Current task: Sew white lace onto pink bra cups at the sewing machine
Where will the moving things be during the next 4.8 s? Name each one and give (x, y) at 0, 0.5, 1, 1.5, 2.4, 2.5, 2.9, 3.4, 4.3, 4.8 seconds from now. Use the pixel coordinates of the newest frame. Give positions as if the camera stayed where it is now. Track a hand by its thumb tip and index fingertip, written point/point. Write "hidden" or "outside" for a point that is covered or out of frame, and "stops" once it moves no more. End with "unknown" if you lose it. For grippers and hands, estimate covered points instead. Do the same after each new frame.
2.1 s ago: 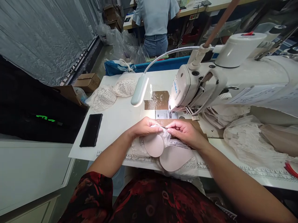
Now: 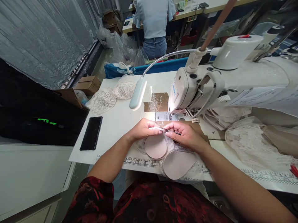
joined pair of pink bra cups with white lace: (168, 153) (168, 153) (168, 155) (163, 160) hidden hidden hidden hidden hidden hidden
black thread snips: (172, 131) (171, 128) (171, 126) (198, 151) (168, 142) (183, 146) (252, 151) (280, 153) (265, 155) (244, 161)
pink bra cup with white lace: hidden hidden hidden hidden hidden hidden hidden hidden (235, 137) (268, 214)
left hand: (162, 132)/(161, 133) (165, 134)/(161, 134) (163, 136)/(159, 135) (148, 147)/(149, 147) (142, 130)/(145, 119) (156, 142)/(161, 131) (225, 125)/(234, 112) (223, 124)/(221, 122) (240, 132)/(234, 133) (240, 171)/(224, 157)
right hand: (166, 133)/(163, 131) (168, 131)/(166, 130) (171, 129)/(170, 129) (186, 154)/(184, 152) (173, 142)/(168, 144) (186, 146)/(180, 147) (247, 150)/(237, 141) (259, 147)/(250, 136) (245, 149)/(236, 139) (234, 156)/(227, 145)

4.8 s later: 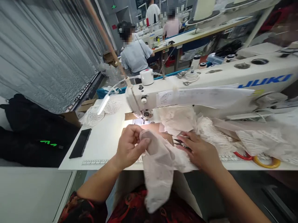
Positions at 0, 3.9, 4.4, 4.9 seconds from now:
pink bra cup with white lace: (161, 162) (125, 170) (133, 178) (134, 186)
pink bra cup with white lace: (157, 155) (107, 136) stops
left hand: (148, 139)/(143, 134) (120, 180)/(124, 162) (111, 218)/(135, 189) (125, 192)/(133, 186)
right hand: (181, 144)/(179, 137) (128, 186)/(130, 184) (137, 171)/(144, 172) (133, 183)/(137, 165)

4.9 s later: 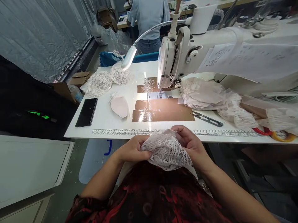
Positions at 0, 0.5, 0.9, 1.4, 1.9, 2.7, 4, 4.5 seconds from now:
pink bra cup with white lace: (167, 151) (161, 142) (162, 129) (160, 144) (160, 129) (162, 127) (148, 100) (149, 100)
left hand: (156, 156)/(160, 152) (151, 142)/(155, 130) (161, 149)/(156, 148) (154, 148)/(155, 141) (157, 135)/(156, 123) (160, 115)/(161, 120) (162, 104)/(159, 108) (160, 98)/(162, 98)
right hand: (170, 147)/(169, 132) (171, 138)/(170, 140) (176, 125)/(175, 129) (162, 143)/(165, 144) (164, 128)/(163, 129) (162, 114)/(161, 118) (166, 105)/(162, 108) (168, 103)/(162, 102)

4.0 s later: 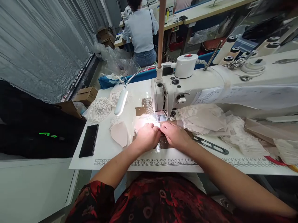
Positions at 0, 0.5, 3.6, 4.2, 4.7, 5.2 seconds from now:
pink bra cup with white lace: (146, 126) (148, 125) (130, 136) (130, 136) (130, 134) (113, 133)
pink bra cup with white lace: (119, 133) (119, 133) (119, 133) (112, 145) (157, 161) (160, 154)
left hand: (160, 132)/(158, 134) (158, 125)/(161, 123) (96, 169)/(95, 134) (100, 149)/(103, 151) (138, 139)/(140, 133) (145, 164)/(145, 137)
right hand: (165, 132)/(161, 133) (167, 128)/(161, 126) (164, 129)/(158, 126) (150, 149)/(147, 130) (155, 167)/(155, 163) unknown

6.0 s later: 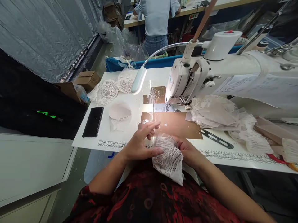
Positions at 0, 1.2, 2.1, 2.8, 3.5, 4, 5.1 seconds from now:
pink bra cup with white lace: (168, 157) (166, 147) (164, 149) (168, 148) (155, 112) (155, 114) (155, 111)
left hand: (162, 154)/(162, 125) (158, 152)/(160, 142) (166, 148)/(164, 142) (169, 136)/(164, 140) (166, 119)/(164, 123) (167, 118)/(169, 115) (158, 115)/(163, 110)
right hand: (165, 151)/(164, 147) (168, 139)/(176, 144) (168, 138)/(171, 144) (170, 134)/(174, 139) (177, 118)/(170, 120) (174, 120)/(167, 118) (176, 119)/(167, 116)

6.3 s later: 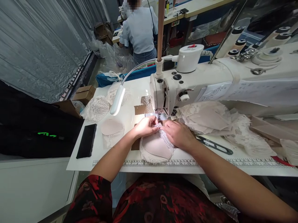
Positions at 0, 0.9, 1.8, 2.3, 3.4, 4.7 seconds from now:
pink bra cup with white lace: (157, 145) (158, 144) (151, 137) (147, 129) (143, 130) (146, 124)
left hand: (158, 129)/(157, 126) (160, 134)/(160, 125) (151, 132)/(158, 120) (154, 133)/(152, 136) (151, 138)/(161, 135) (151, 129)/(158, 121)
right hand: (166, 131)/(162, 130) (168, 129)/(161, 126) (167, 129)/(161, 127) (170, 128)/(163, 126) (172, 139)/(163, 137) (165, 130)/(162, 131)

